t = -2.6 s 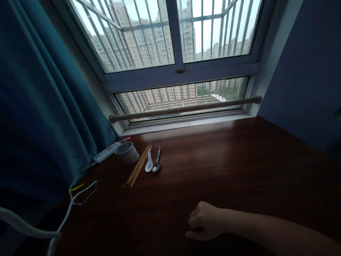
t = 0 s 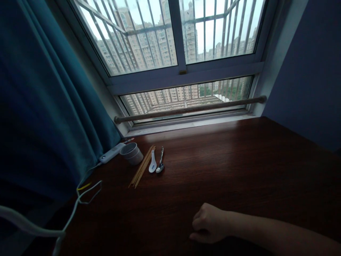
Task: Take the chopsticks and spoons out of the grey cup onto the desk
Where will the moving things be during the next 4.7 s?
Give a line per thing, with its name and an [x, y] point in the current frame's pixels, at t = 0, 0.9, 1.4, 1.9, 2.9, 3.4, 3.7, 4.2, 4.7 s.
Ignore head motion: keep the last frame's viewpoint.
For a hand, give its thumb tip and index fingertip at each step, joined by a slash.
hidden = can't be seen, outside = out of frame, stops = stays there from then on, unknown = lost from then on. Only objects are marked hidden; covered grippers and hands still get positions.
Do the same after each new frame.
right hand: [194, 241]/[205, 233] [194, 240]/[200, 234] [196, 234]/[193, 241] [192, 243]/[191, 238] [200, 240]/[188, 235] [196, 232]/[187, 235] [196, 231]/[187, 233] [195, 232]/[188, 235] [199, 239]/[186, 235]

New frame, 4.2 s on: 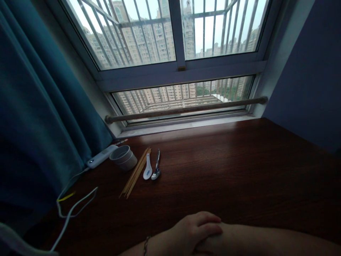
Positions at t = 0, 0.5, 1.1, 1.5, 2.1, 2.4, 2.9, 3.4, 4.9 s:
right hand: [198, 254]/outside outside outside outside outside outside outside stops

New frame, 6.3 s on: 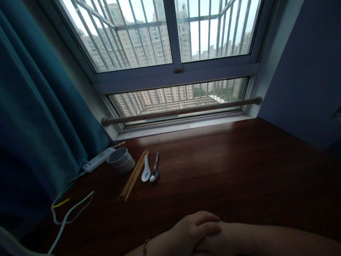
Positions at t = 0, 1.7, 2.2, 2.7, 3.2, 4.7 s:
white ceramic spoon: [146, 171] [146, 171] [146, 171] [146, 171] [146, 171] [161, 174]
metal spoons: [156, 169] [156, 169] [156, 169] [156, 169] [155, 164] [191, 160]
left hand: outside/[223, 232] outside/[224, 231] outside/[216, 219] [152, 161]/[150, 166] unknown
right hand: [198, 255]/outside [200, 255]/outside outside/[188, 252] [163, 171]/[169, 176] [152, 167]/[158, 165] [188, 158]/[191, 162]

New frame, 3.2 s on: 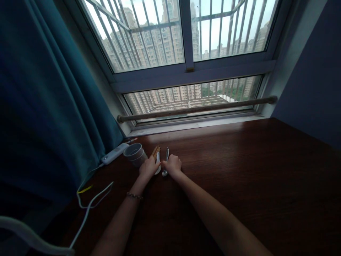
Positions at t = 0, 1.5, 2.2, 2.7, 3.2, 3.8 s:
white ceramic spoon: [158, 163] [175, 169] [220, 174] [229, 169] [229, 169] [231, 171]
metal spoons: [167, 159] [203, 157] [227, 168] [232, 165] stops
right hand: [164, 162]/[169, 161] [200, 155]/[203, 159] [226, 166]/[228, 170] [231, 164]/[233, 168] stops

